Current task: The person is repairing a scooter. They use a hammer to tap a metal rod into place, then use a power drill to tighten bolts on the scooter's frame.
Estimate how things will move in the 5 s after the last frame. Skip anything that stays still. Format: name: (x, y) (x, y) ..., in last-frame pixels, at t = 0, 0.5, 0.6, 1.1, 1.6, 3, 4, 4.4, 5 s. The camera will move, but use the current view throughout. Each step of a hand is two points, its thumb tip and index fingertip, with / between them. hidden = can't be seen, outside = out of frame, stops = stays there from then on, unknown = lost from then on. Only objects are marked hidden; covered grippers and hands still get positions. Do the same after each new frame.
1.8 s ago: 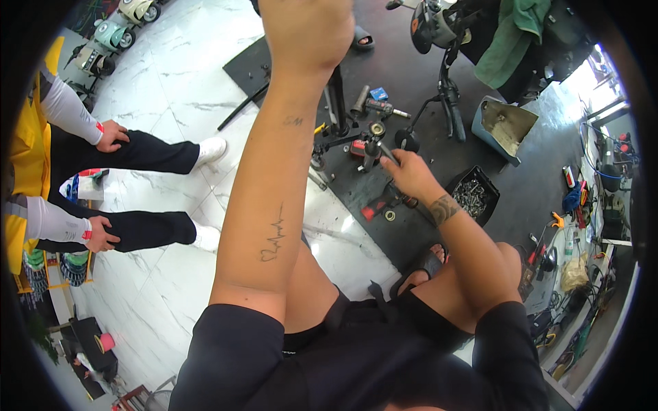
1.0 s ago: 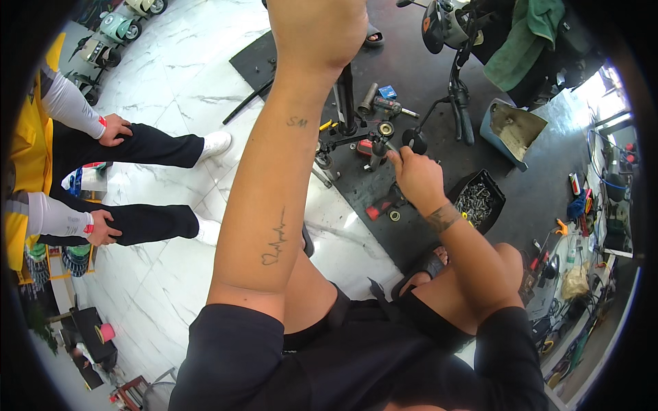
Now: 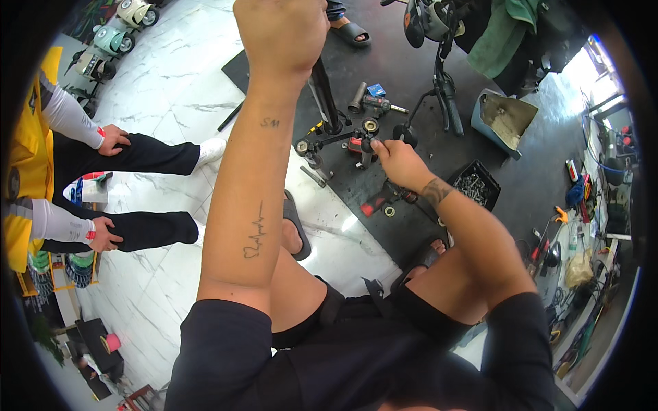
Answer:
black scooter front fork with steering tube: (328, 111) (327, 110) (327, 108) (348, 62) (362, 61) (333, 88) (340, 114) (352, 116) (339, 105)
black and red cordless impact driver: (374, 109) (374, 109) (374, 109) (374, 109) (374, 109) (456, 81) (406, 216) (403, 211) (396, 206)
short chrome socket: (400, 110) (400, 110) (400, 110) (400, 110) (391, 110) hidden (417, 122) stops
left hand: outside outside outside outside outside/(293, 2) outside outside outside outside
right hand: (373, 143)/(383, 156) (371, 145)/(383, 161) (371, 146)/(384, 161) (386, 120)/(389, 124) (393, 111)/(393, 114) (436, 77)/(440, 73) (410, 212)/(401, 209) (409, 208)/(399, 204) (401, 200)/(393, 199)

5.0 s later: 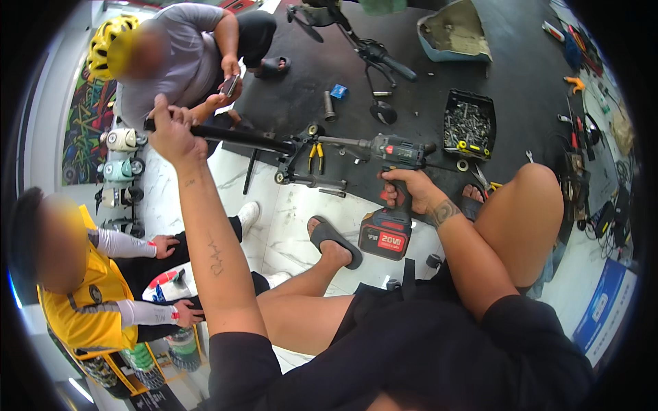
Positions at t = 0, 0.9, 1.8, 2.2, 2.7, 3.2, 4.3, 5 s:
black scooter front fork with steering tube: (267, 144) (267, 148) (263, 148) (261, 150) (258, 155) (260, 154) (277, 147) (275, 150)
black and red cordless impact driver: (397, 180) (401, 176) (402, 174) (406, 175) (420, 236) (399, 219) (409, 212) (409, 212)
left hand: (160, 96)/(167, 114) (160, 97)/(172, 119) (161, 97)/(173, 112) (164, 94)/(172, 111) (166, 91)/(174, 107) (167, 97)/(173, 114) (143, 121)/(153, 132) (138, 124)/(151, 136)
right hand: (386, 175)/(381, 177) (389, 174)/(390, 175) (390, 173)/(387, 171) (398, 171)/(396, 169) (393, 214)/(397, 208) (395, 218)/(398, 213) (451, 128)/(452, 116) (457, 123)/(461, 110)

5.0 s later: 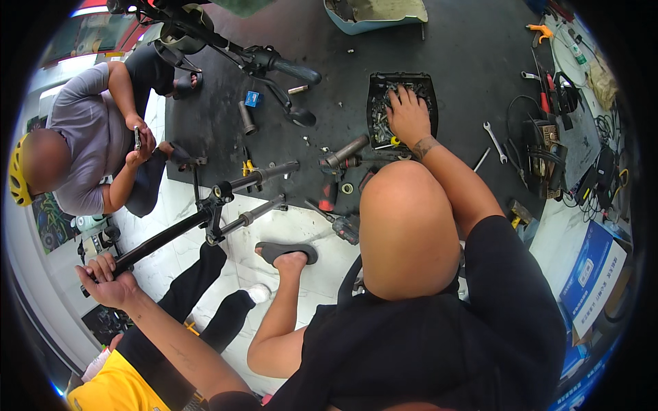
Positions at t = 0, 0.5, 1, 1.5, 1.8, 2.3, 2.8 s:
black scooter front fork with steering tube: (190, 223) (189, 223) (187, 223) (183, 227) (184, 226) (184, 227) (161, 254)
small metal bolt: hidden hidden hidden hidden (396, 89) (400, 91) (375, 62)
left hand: (77, 269)/(90, 273) (78, 271)/(91, 273) (79, 270)/(93, 272) (81, 269)/(96, 272) (81, 268)/(95, 270) (82, 266)/(95, 269) (77, 238)/(93, 244)
right hand: (390, 108)/(394, 91) (387, 100)/(390, 88) (391, 94)/(391, 89) (400, 94)/(398, 90) (398, 95)/(403, 89) (399, 90)/(403, 86) (388, 48)/(380, 43)

